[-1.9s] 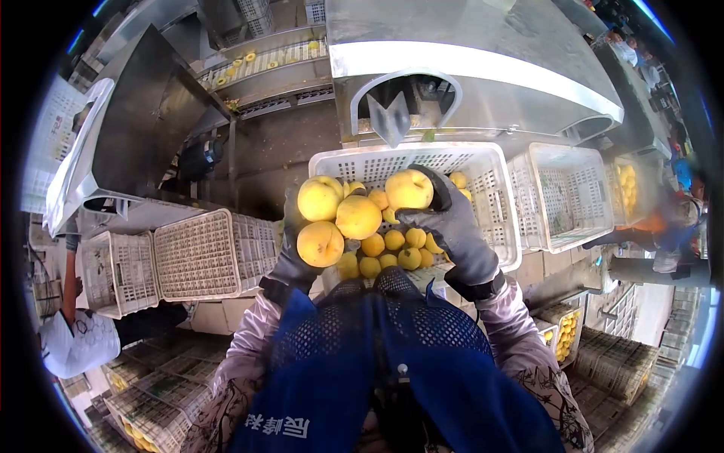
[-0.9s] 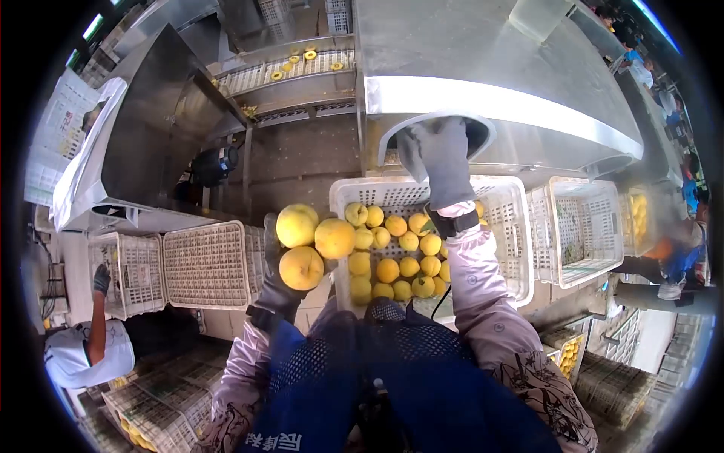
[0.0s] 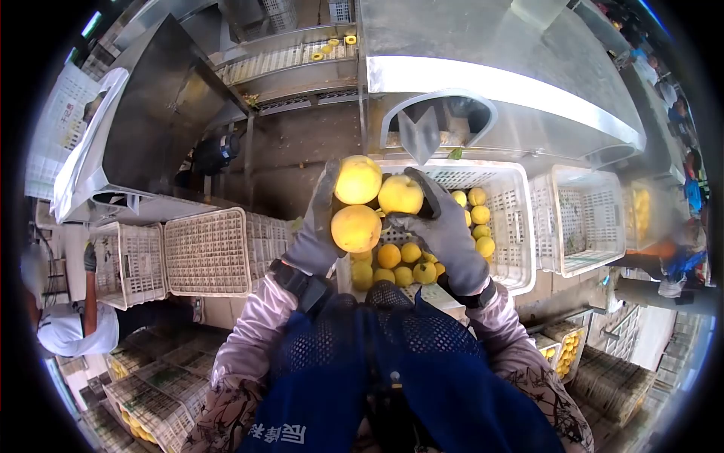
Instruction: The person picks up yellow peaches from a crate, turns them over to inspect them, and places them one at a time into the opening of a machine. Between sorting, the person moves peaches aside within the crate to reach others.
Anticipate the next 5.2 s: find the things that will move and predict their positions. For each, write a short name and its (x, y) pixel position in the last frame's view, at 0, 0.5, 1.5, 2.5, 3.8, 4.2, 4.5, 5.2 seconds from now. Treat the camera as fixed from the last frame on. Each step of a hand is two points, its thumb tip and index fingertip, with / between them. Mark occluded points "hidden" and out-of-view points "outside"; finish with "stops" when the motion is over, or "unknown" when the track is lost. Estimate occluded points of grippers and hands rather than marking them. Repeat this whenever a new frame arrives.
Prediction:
golden yellow peach: (400, 196) (420, 138) hidden hidden hidden hidden hidden hidden
pale yellow peach: (358, 180) (330, 198) (393, 192) hidden hidden hidden hidden hidden
orange-yellow peach: (355, 229) (330, 235) (364, 247) (363, 205) (429, 103) hidden hidden hidden
yellow peach with leaf: hidden hidden hidden hidden (436, 193) (436, 193) (439, 195) (442, 214)
orange-blushed peach: (399, 210) (399, 210) (399, 210) (399, 210) (399, 210) (401, 217) (403, 223) (408, 240)
left hand: (353, 185)/(352, 163) (305, 181)/(343, 188) (373, 209)/(372, 175) (345, 161)/(375, 170) (381, 234)/(382, 212) (430, 224)/(422, 192) (432, 219)/(424, 188) (432, 211)/(435, 216)
right hand: (393, 220)/(411, 167) (414, 152)/(436, 115) (390, 216)/(403, 157) (411, 142)/(440, 114) (426, 128)/(448, 108) (451, 216)/(466, 200) (434, 196)/(445, 190) (463, 224)/(444, 221)

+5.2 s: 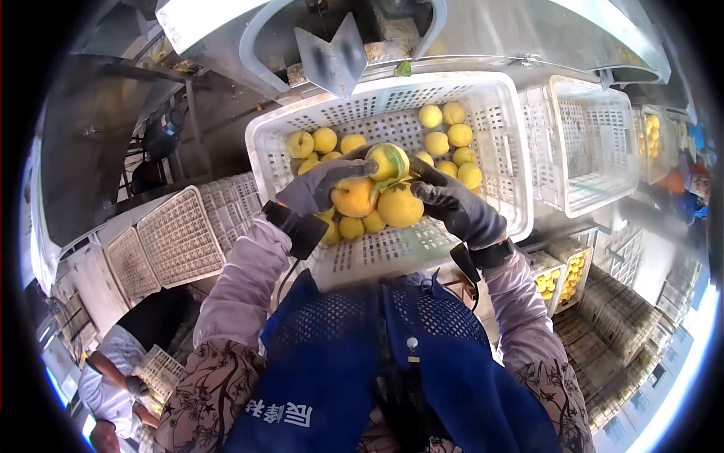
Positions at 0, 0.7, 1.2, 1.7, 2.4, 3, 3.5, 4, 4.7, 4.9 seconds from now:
yellow peach: (400, 206) (334, 142) (334, 24) hidden hidden hidden hidden hidden hidden hidden
yellow peach with leaf: (387, 163) (274, 145) (254, 166) (296, 175) (332, 70) hidden hidden hidden hidden hidden
orange-blushed peach: (354, 196) (291, 199) (268, 218) (298, 216) (291, 163) (270, 159) (318, 143) (344, 36) hidden hidden
left hand: (371, 161)/(384, 161) (243, 163)/(289, 141) (220, 179)/(270, 161) (288, 209)/(279, 149) (275, 121)/(286, 98) (228, 145)/(265, 129) (287, 149)/(304, 112) (294, 182)/(314, 179) (401, 218)/(401, 181) (398, 218)/(380, 179)
right hand: (417, 177)/(396, 168) (320, 174)/(347, 99) (303, 32)/(343, 7) (296, 202)/(301, 110) (328, 93)/(359, 39) (289, 131)/(329, 58) (298, 195)/(307, 112) (301, 47)/(351, 7) (422, 194)/(417, 165) (409, 193)/(401, 170)

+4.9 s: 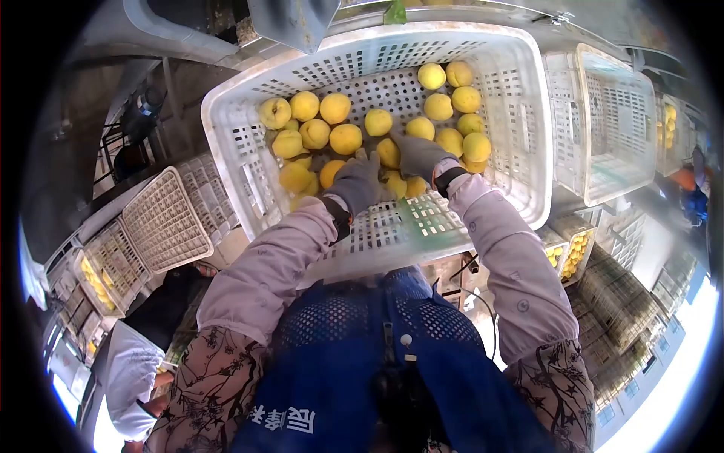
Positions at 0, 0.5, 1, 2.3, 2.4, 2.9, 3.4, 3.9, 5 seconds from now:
golden yellow peach: hidden hidden (418, 135) (282, 32) (284, 16) hidden hidden hidden hidden
creased yellow peach: hidden hidden hidden (210, 177) (207, 194) (187, 190) (236, 179) outside hidden
pale yellow peach: hidden hidden hidden (155, 166) (156, 184) (141, 182) (144, 227) (156, 216) (292, 12)
left hand: (392, 194)/(371, 148) (389, 200)/(387, 156) (396, 197)/(391, 159) (105, 192)/(203, 112) (111, 210)/(200, 135) (91, 216)/(192, 131) (85, 281)/(190, 137) (110, 235)/(198, 157) (194, 156)/(230, 121)
right hand: (405, 165)/(396, 138) (397, 165)/(389, 140) (425, 148)/(412, 134) (241, 93)/outside (247, 52)/outside (226, 4)/outside (242, 224)/(254, 62) (266, 12)/outside (264, 47)/outside

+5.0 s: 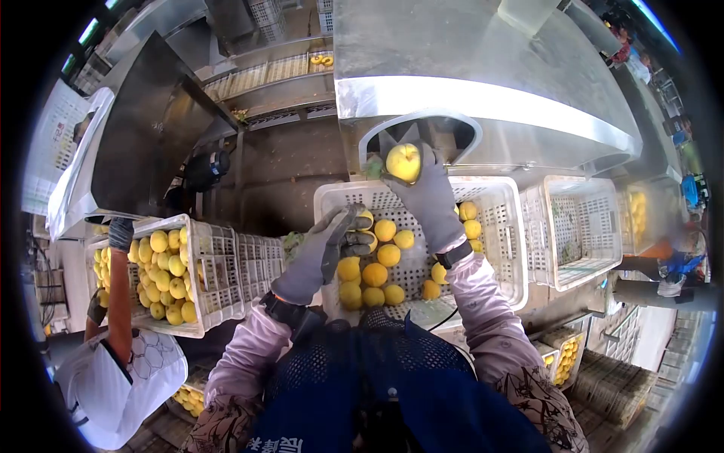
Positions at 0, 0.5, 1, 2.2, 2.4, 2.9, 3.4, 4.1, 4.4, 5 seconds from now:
yellow peach: hidden hidden hidden (452, 257) (462, 258) (474, 311) (434, 261) (402, 164) (396, 133) hidden
greenish yellow peach: hidden hidden hidden (436, 242) (441, 238) (419, 284) (353, 264) (336, 273) (339, 270) (370, 286)
bright yellow peach: hidden hidden hidden (430, 273) (412, 245) (372, 261) (309, 247) (291, 265) (293, 264) (327, 222)
round golden peach: hidden hidden hidden (412, 292) (394, 274) (350, 304) (292, 293) (284, 314) (287, 313) (309, 264)
left hand: (346, 215)/(359, 207) (360, 235)/(367, 232) (419, 260)/(416, 227) (428, 272)/(430, 258) (413, 244)/(420, 241) (386, 307)/(383, 281) (319, 288)/(318, 269) (310, 295)/(304, 273) (310, 296)/(304, 274) (328, 253)/(336, 240)
right hand: (387, 175)/(423, 139) (420, 152)/(430, 141) (449, 222)/(465, 216) (442, 231)/(429, 242) (450, 226)/(431, 241) (459, 318)/(441, 304) (439, 266)/(429, 234) (383, 178)/(415, 143) (374, 138)/(415, 120) (381, 283)/(362, 269)

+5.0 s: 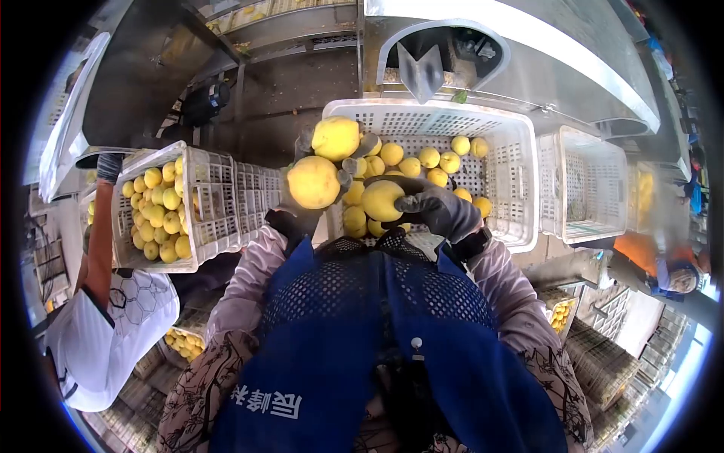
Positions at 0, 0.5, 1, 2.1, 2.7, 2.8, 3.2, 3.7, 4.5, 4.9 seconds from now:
greenish yellow peach: (384, 200) (413, 144) (427, 131) (413, 117) (426, 56) hidden hidden hidden hidden hidden
bright yellow peach: (336, 138) (363, 145) (376, 143) (362, 119) (338, 145) (343, 133) (375, 127) (410, 119) (432, 52) hidden
round golden peach: (313, 182) (337, 196) (349, 199) (342, 172) (322, 190) (327, 179) (348, 184) (357, 193) (339, 188) (372, 126)
left hand: (336, 170)/(345, 158) (337, 126)/(380, 137) (355, 129)/(393, 138) (341, 100)/(376, 112) (313, 125)/(347, 132) (320, 116)/(355, 125) (351, 105)/(384, 120) (386, 115)/(403, 135) (343, 128)/(366, 141) (348, 97)/(372, 104)
right hand: (397, 195)/(374, 183) (411, 168)/(420, 112) (448, 135)/(426, 114) (406, 145)/(428, 88) (414, 55)/(436, 42) (416, 49)/(433, 43) (378, 142)/(385, 98) (392, 142)/(411, 96) (409, 49)/(436, 43) (376, 157)/(396, 97)

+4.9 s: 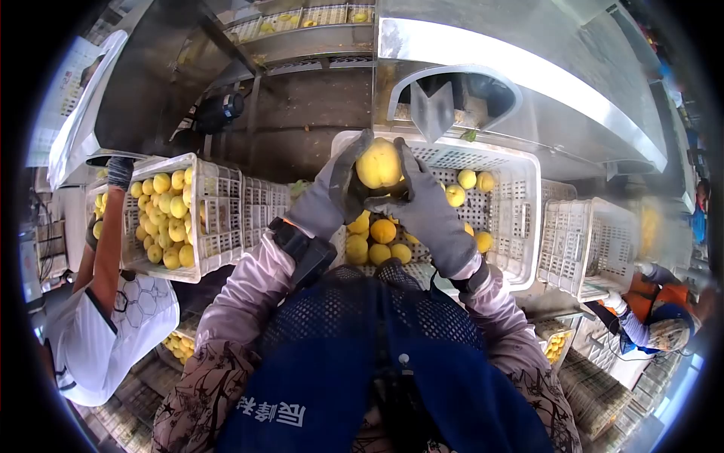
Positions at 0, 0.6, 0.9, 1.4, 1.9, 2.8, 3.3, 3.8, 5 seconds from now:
round golden peach: (379, 164) (435, 121) (432, 95) hidden hidden hidden hidden hidden hidden
yellow peach: hidden hidden hidden hidden hidden (474, 191) (467, 194) (444, 121) hidden
orange-yellow peach: hidden hidden hidden (446, 204) (440, 212) (461, 216) (422, 220) (349, 225) (388, 200)
pale yellow peach: hidden hidden hidden hidden hidden (439, 191) (390, 191) (308, 196) (331, 172)
small yellow peach: hidden hidden hidden hidden hidden (428, 218) (384, 238) (306, 249) (321, 226)
left hand: (357, 133)/(381, 141) (399, 126)/(416, 142) (356, 186)/(374, 202) (411, 199)/(402, 172) (432, 196)/(447, 178) (443, 219)/(437, 192) (406, 187)/(427, 188) (288, 192)/(337, 182) (342, 207)/(336, 151)
right hand: (381, 197)/(404, 137) (418, 133)/(454, 99) (420, 102)/(449, 79) (448, 200)/(466, 179) (440, 195)/(457, 178) (482, 192)/(472, 179) (462, 216)/(469, 165) (417, 140)/(456, 106) (393, 226)/(392, 167)

